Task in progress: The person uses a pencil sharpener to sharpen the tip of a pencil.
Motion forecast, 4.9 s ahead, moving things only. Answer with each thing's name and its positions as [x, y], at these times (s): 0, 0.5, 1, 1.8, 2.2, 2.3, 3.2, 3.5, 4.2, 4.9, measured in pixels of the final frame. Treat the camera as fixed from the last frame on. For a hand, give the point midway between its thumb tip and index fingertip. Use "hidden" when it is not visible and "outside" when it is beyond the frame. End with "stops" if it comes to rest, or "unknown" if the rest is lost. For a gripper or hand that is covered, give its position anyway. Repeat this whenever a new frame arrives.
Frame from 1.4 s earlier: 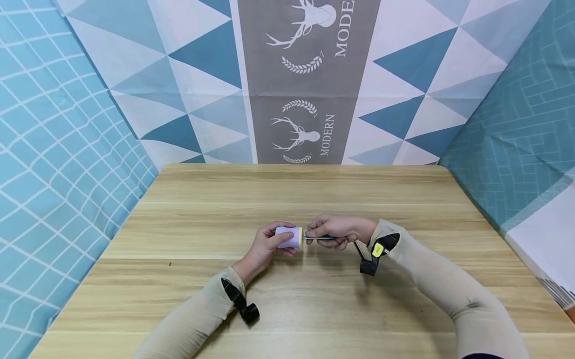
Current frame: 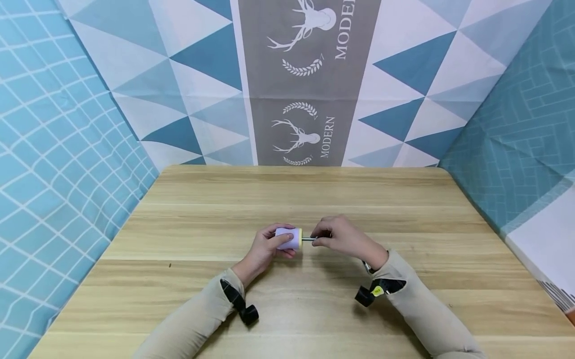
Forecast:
green pencil: [322, 239] [323, 244] [325, 244] [330, 248] [333, 248] [334, 247] [349, 219] [360, 210] [368, 215] [367, 223]
right hand: [307, 243] [310, 245] [311, 244] [323, 249] [327, 249] [327, 249] [343, 219] [355, 209] [362, 214] [362, 222]

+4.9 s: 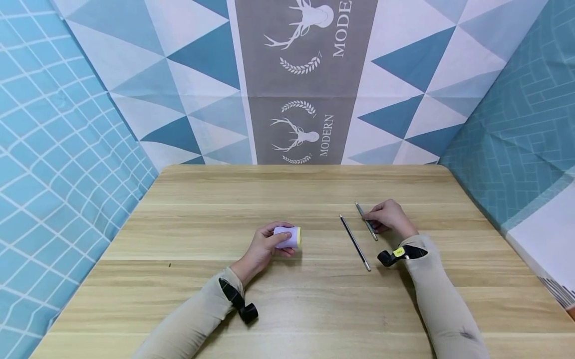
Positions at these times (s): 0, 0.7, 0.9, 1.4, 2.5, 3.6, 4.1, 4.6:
black striped pencil: [356, 243] [356, 243] [356, 243] [356, 243] [354, 241] [344, 222] [334, 231] [322, 235]
right hand: [362, 220] [361, 220] [361, 220] [352, 229] [347, 239] [343, 223] [333, 232] [325, 238]

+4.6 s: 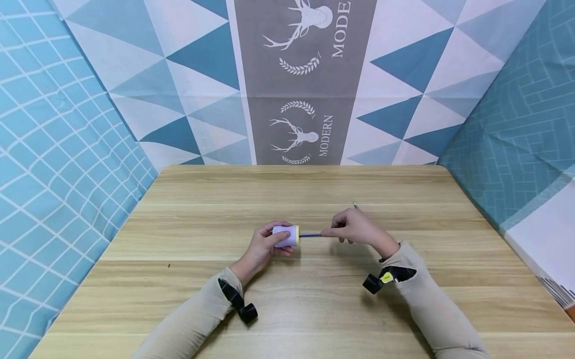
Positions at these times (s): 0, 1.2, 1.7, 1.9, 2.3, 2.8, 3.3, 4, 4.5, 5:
right hand: [324, 238] [312, 238] [307, 235] [307, 236] [312, 242] stops

